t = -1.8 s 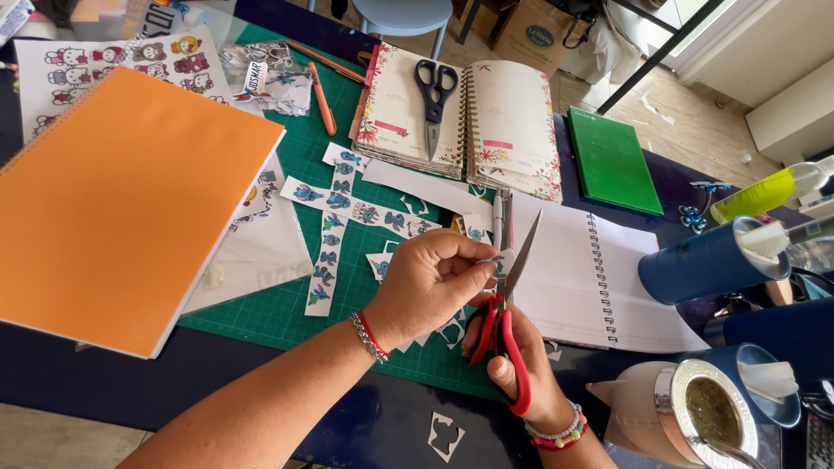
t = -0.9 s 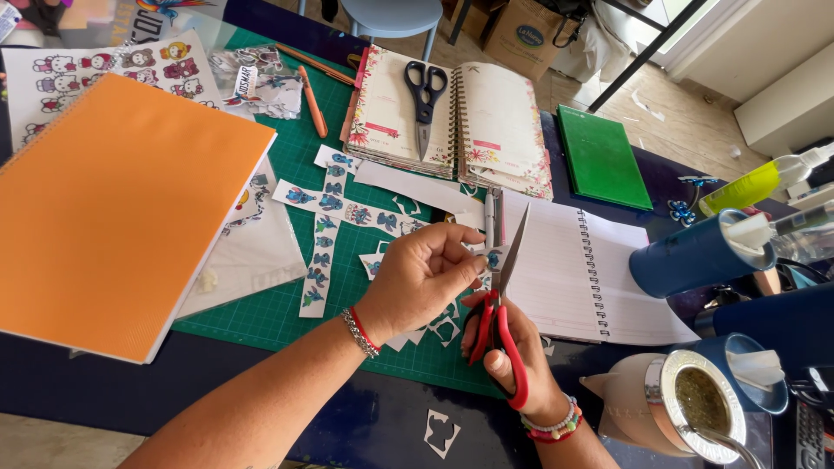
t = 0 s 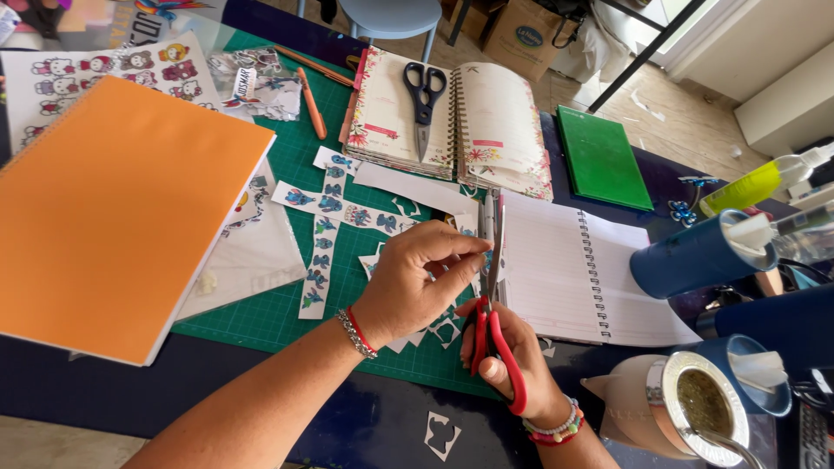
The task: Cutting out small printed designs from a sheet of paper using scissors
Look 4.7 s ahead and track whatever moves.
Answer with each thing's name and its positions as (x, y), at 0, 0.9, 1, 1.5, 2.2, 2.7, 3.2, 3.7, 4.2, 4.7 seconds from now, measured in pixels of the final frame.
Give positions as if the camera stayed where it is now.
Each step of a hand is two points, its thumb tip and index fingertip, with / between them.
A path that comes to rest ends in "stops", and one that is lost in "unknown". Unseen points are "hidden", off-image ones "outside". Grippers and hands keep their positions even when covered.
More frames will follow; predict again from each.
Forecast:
tiny trimmed blue character cutout: (489, 255) (485, 262) (488, 267) (494, 269) (500, 266) (495, 263) (491, 268) (496, 273) (502, 277) (506, 279)
left hand: (479, 259)/(491, 249) (483, 265)/(482, 260) (483, 268)/(483, 261) (485, 272)/(478, 269) (490, 272)/(481, 268) (486, 262)/(485, 257) (485, 265)/(484, 259) (489, 271)/(492, 266) (494, 280)/(482, 276) (496, 283)/(489, 285)

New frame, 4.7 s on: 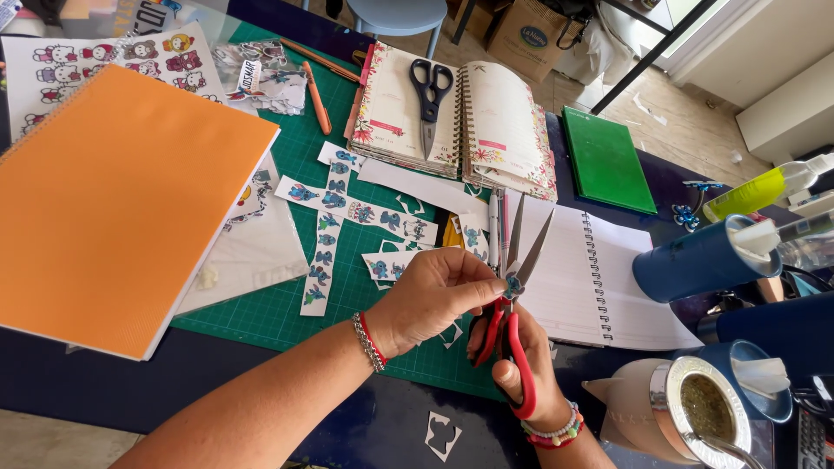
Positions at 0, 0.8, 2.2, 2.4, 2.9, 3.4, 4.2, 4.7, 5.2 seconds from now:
tiny trimmed blue character cutout: (512, 284) (514, 284) (495, 261) (493, 259) (494, 258) (495, 264) (491, 268) stops
left hand: (502, 288)/(495, 289) (507, 294)/(499, 297) (491, 265)/(488, 256) (487, 260)/(489, 249) (489, 263)/(491, 250) (489, 270)/(493, 257) (487, 267)/(491, 263) (486, 272)/(491, 265) (490, 274)/(489, 268)
right hand: (501, 368)/(475, 315) (495, 366)/(477, 320) (494, 366)/(471, 311) (491, 366)/(469, 312) (487, 369)/(463, 307) stops

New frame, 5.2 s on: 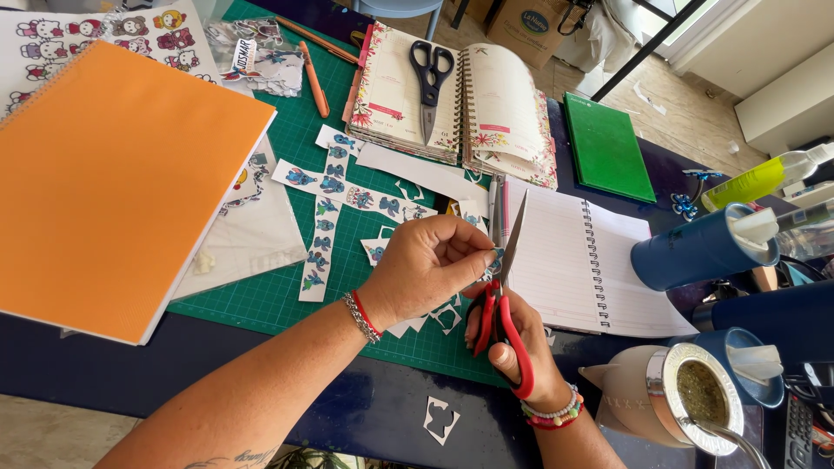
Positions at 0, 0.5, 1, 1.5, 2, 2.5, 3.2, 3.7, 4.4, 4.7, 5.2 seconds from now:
red-handled scissors: (498, 287) (499, 283) (500, 283) (497, 286) (497, 290) (496, 281) (510, 274) (525, 268) (519, 282) (494, 311) (471, 325)
tiny trimmed blue character cutout: (496, 258) (498, 257) (500, 257) (494, 252) (490, 245) (399, 174) hidden hidden hidden hidden hidden
short paper strip of blue characters: (373, 251) (373, 251) (373, 251) (373, 251) (373, 251) (373, 251) (373, 251) (373, 251) (468, 159) (484, 199) (467, 255)
paper strip of blue characters with lettering: (356, 195) (356, 195) (356, 195) (356, 195) (356, 195) (356, 195) (356, 195) (439, 224) (411, 214) stops
left hand: (492, 259)/(490, 253) (496, 261)/(499, 253) (497, 260)/(498, 254) (489, 254)/(497, 246) (485, 245)/(494, 239) (395, 172)/(400, 160) (254, 179)/(257, 176) (352, 228)/(350, 234) (428, 204)/(442, 170) (437, 251)/(458, 213) (432, 302)/(460, 257)
right hand: (497, 351)/(465, 291) (495, 347)/(465, 290) (493, 343)/(468, 290) (492, 344)/(467, 296) (491, 345)/(467, 299) (486, 325)/(465, 291) (497, 313)/(480, 282) (508, 302)/(493, 272) (530, 324)/(478, 289) (516, 367)/(460, 330) (490, 377)/(447, 342)

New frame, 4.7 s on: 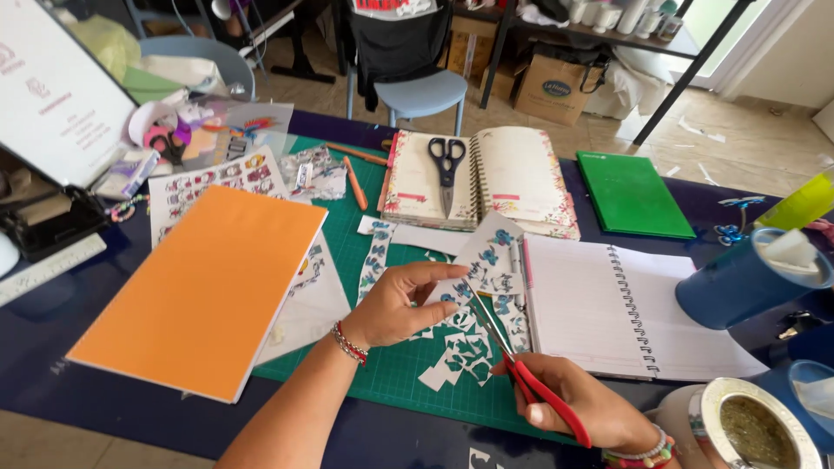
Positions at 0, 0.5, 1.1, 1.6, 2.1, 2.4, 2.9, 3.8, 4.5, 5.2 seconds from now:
red-handled scissors: (509, 357) (494, 373) (492, 373) (493, 373) (492, 374) (492, 374) (508, 344) (488, 346) stops
short paper strip of blue characters: (477, 261) (473, 307) (474, 307) (474, 306) (474, 305) (480, 301) (455, 321) hidden hidden hidden
small paper square with blue character: hidden hidden hidden hidden hidden hidden (427, 308) (475, 317) stops
left hand: (455, 308)/(467, 274) (456, 354)/(475, 311) (456, 353)/(473, 309) (455, 355)/(471, 309) (446, 352)/(466, 310) (445, 352)/(464, 309) (431, 320)/(438, 300) (478, 319)/(478, 308) stops
right hand: (528, 405)/(486, 379) (509, 417)/(478, 392) (504, 420)/(476, 387) (505, 418)/(479, 394) (502, 420)/(482, 398) (496, 424)/(484, 402) (508, 389)/(490, 358) (486, 401)/(469, 344) (481, 402)/(469, 349) (485, 399)/(471, 353)

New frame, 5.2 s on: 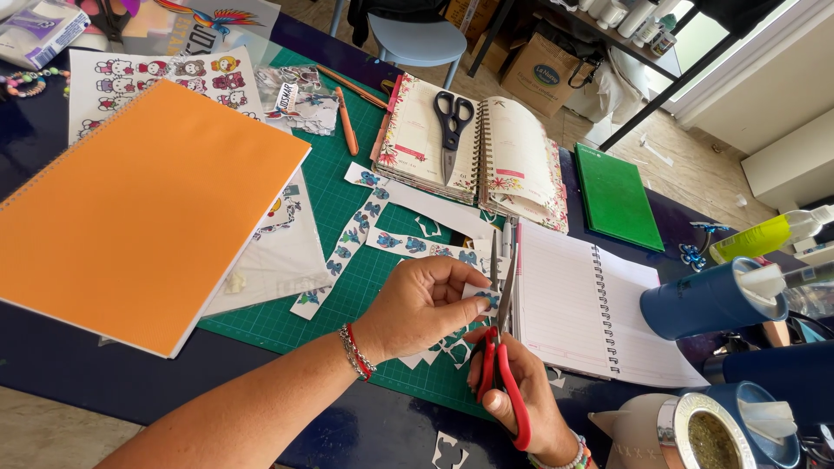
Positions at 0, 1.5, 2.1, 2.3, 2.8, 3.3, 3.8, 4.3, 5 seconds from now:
left hand: (485, 305)/(488, 293) (491, 314)/(482, 299) (488, 311)/(481, 296) (487, 306)/(484, 291) (483, 298)/(482, 281) (489, 319)/(485, 291) (486, 309)/(479, 277) stops

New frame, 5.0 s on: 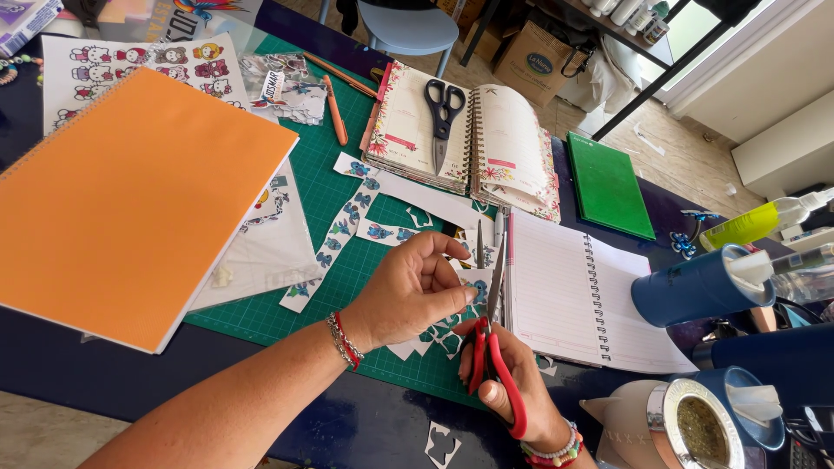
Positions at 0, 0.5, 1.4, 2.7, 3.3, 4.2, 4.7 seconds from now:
left hand: (474, 294)/(468, 262) (476, 296)/(470, 268) (475, 300)/(471, 268) (472, 290)/(468, 262) (480, 297)/(473, 271) (479, 302)/(475, 281) (478, 296)/(480, 282)

